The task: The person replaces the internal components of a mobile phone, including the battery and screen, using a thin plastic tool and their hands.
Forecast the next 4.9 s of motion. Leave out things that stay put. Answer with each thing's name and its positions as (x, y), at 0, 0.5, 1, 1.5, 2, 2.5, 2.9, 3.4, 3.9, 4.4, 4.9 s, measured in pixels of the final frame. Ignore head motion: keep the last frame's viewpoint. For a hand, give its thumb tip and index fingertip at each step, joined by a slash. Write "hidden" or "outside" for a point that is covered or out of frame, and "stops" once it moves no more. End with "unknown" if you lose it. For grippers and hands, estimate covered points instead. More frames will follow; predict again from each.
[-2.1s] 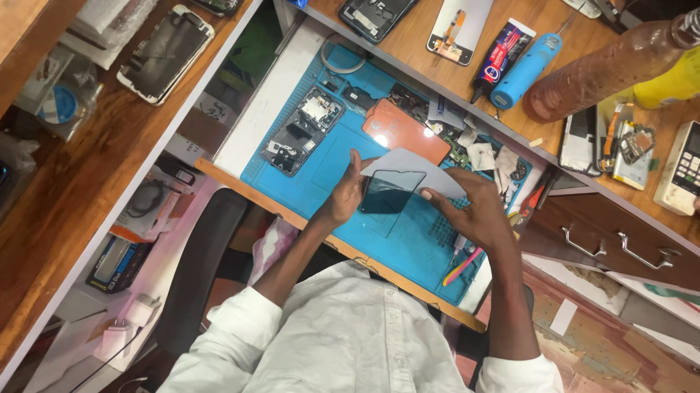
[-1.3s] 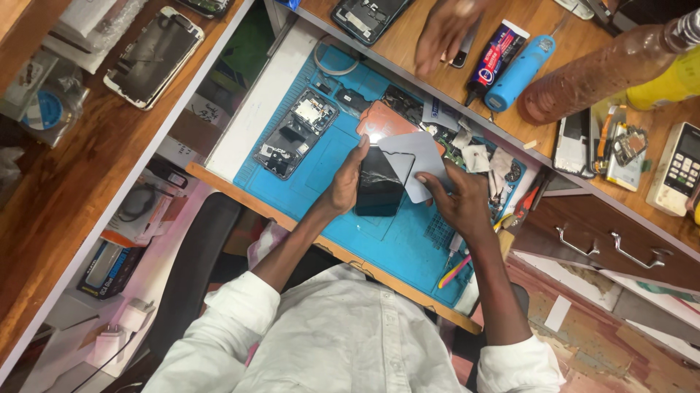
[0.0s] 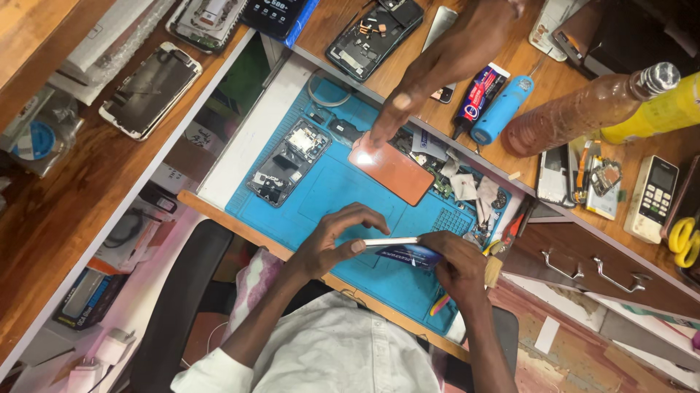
phone with cracked black screen: (392, 243) (389, 236) (380, 229) (379, 225) (378, 226) (372, 230) (368, 236) (372, 236) (375, 234) (371, 219) (383, 223)
thin plastic prying card: (409, 255) (406, 246) (402, 223) (403, 209) (397, 214) (391, 217) (384, 231) (386, 233) (394, 227) (388, 215) (395, 229)
left hand: (364, 246)/(383, 235) (362, 239)/(374, 231) (362, 211)/(381, 216) (359, 189)/(389, 196) (362, 187)/(405, 195) (362, 198)/(404, 205) (356, 212)/(401, 217) (360, 215)/(403, 221) (370, 212)/(410, 220) (361, 193)/(399, 190) (380, 241)/(372, 223)
right hand: (437, 255)/(425, 240) (429, 251)/(422, 239) (419, 234)/(420, 226) (417, 223)/(427, 215) (419, 224)/(419, 210) (415, 226)/(421, 220) (414, 241)/(410, 233) (414, 241)/(411, 231) (418, 239)/(419, 232) (418, 230)/(411, 221) (422, 241)/(411, 226)

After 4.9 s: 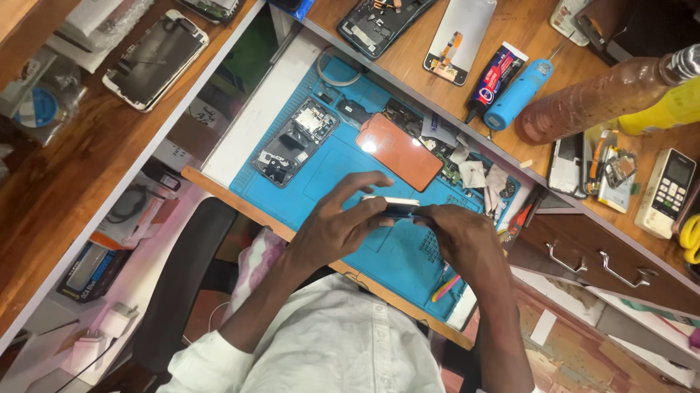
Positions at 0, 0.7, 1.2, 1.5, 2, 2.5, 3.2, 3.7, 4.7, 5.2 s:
phone with cracked black screen: (394, 207) (391, 211) (397, 209) (397, 196) (400, 197) (393, 202) (380, 213) (387, 207) (390, 207) (390, 213)
thin plastic prying card: (405, 215) (402, 221) (409, 221) (415, 216) (422, 216) (403, 216) (376, 216) (383, 208) (380, 204) (384, 213)
left hand: (390, 226)/(382, 207) (377, 225)/(375, 216) (386, 220)/(383, 216) (397, 211)/(398, 205) (417, 212)/(406, 207) (376, 203)/(384, 204) (347, 202)/(356, 209) (343, 205)/(354, 196) (354, 210)/(351, 196) (350, 209)/(347, 207)
right hand: (431, 229)/(421, 213) (432, 230)/(427, 211) (437, 232)/(425, 214) (433, 221)/(421, 206) (436, 225)/(427, 209) (430, 227)/(421, 216) (417, 235)/(418, 225) (426, 226)/(419, 217) stops

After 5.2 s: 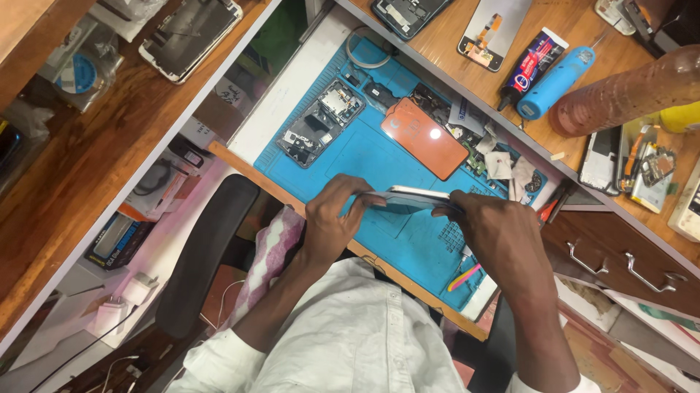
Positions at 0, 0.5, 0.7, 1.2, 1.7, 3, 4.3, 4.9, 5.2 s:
phone with cracked black screen: (411, 200) (410, 198) (410, 198) (417, 197) (413, 197) (416, 194) (402, 189) (395, 181) (396, 180)
thin plastic prying card: (405, 199) (411, 203) (414, 201) (423, 201) (422, 205) (419, 205) (419, 183) (429, 172) (413, 166)
left hand: (370, 193)/(368, 190) (369, 202)/(366, 204) (373, 203)/(366, 206) (364, 208)/(380, 193) (360, 210)/(377, 196) (372, 207)/(380, 196) (380, 158)/(427, 164) (382, 135)/(416, 146) (381, 132)/(423, 147)
right hand: (443, 213)/(453, 205) (458, 210)/(452, 204) (454, 207)/(451, 204) (460, 217)/(450, 201) (456, 213)/(441, 202) (455, 210)/(444, 195) (436, 195)/(445, 176) (433, 183)/(432, 184) (430, 179)/(434, 178)

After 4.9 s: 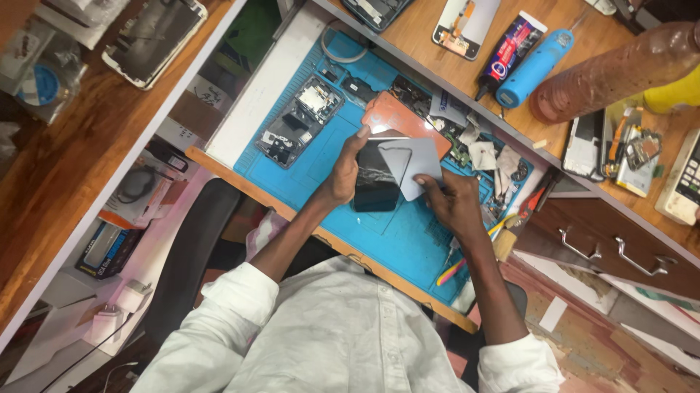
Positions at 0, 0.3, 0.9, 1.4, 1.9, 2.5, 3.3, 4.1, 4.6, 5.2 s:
phone with cracked black screen: (380, 176) (380, 175) (364, 166) (374, 180) (375, 183) (376, 184) (377, 187) (376, 187) (377, 184) (390, 190)
thin plastic prying card: (413, 165) (396, 159) (413, 169) (405, 172) (405, 176) (406, 179) (401, 187) (400, 195) (403, 173) (413, 160)
left hand: (363, 130)/(399, 139) (362, 127)/(405, 140) (338, 115)/(377, 126) (360, 118)/(396, 134) (367, 124)/(395, 136) (370, 128)/(398, 141) (376, 131)/(406, 154) (373, 129)/(407, 157) (373, 128)/(404, 142) (402, 147)/(430, 149)
right hand: (418, 176)/(417, 177) (415, 172)/(418, 171) (412, 188)/(418, 176) (411, 179)/(418, 176) (412, 179)/(410, 174) (411, 180)/(406, 181) (412, 189)/(412, 179) (412, 199)/(417, 187) (415, 182)/(412, 181) (435, 170)/(442, 158)

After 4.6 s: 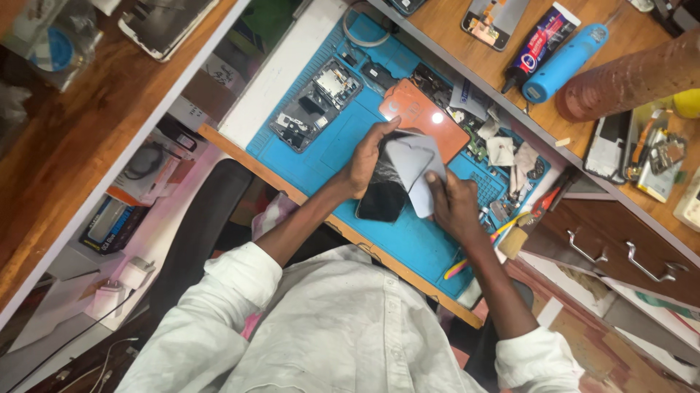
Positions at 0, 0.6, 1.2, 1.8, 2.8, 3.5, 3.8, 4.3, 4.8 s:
phone with cracked black screen: (389, 178) (402, 185) (402, 196) (427, 147) (434, 143) stops
thin plastic prying card: (417, 169) (429, 156) (400, 181) (428, 180) (430, 182) (423, 182) (417, 191) (422, 177) (419, 186)
left hand: (390, 121)/(419, 137) (418, 142)/(446, 146) (416, 138)/(451, 142) (449, 152)/(451, 109) (452, 136)/(453, 87) (453, 136)/(458, 88) (453, 125)/(457, 93) (447, 124)/(449, 84) (450, 136)/(449, 97)
right hand: (428, 178)/(425, 177) (452, 167)/(460, 155) (417, 179)/(424, 145) (410, 202)/(421, 209) (410, 212)/(421, 201) (403, 218)/(414, 207) (404, 232)/(412, 220) (402, 213)/(416, 199) (402, 226)/(411, 219)

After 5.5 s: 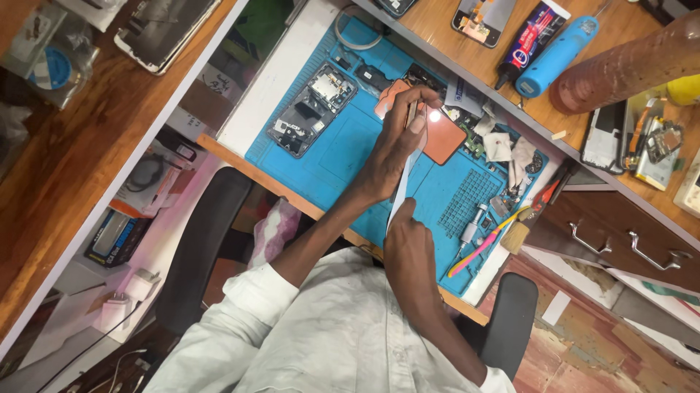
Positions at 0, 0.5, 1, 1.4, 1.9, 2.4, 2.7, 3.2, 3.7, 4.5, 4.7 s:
phone with cracked black screen: (412, 133) (413, 141) (399, 156) (399, 158) (393, 162) (393, 160) (396, 161) (400, 183) (398, 174) (398, 181) (396, 180)
thin plastic prying card: (402, 183) (400, 184) (379, 182) (396, 165) (393, 164) (382, 173) (382, 176) (390, 191) (385, 183) stops
left hand: (417, 119)/(434, 99) (417, 151)/(437, 108) (388, 159)/(426, 113) (381, 192)/(393, 158) (353, 170)/(353, 167) (352, 185)/(350, 181) (358, 185)/(354, 180) (343, 197)/(359, 189) (355, 196)/(363, 174) (351, 198)/(355, 178) (343, 196)/(352, 178)
right hand: (398, 231)/(403, 217) (380, 210)/(392, 220) (436, 188)/(438, 165) (432, 154)/(432, 151) (426, 165)/(423, 159) (439, 169)/(428, 154) (439, 168)/(428, 156) (445, 190)/(421, 170) (443, 188)/(427, 171) (440, 192)/(420, 172) (443, 184)/(425, 171)

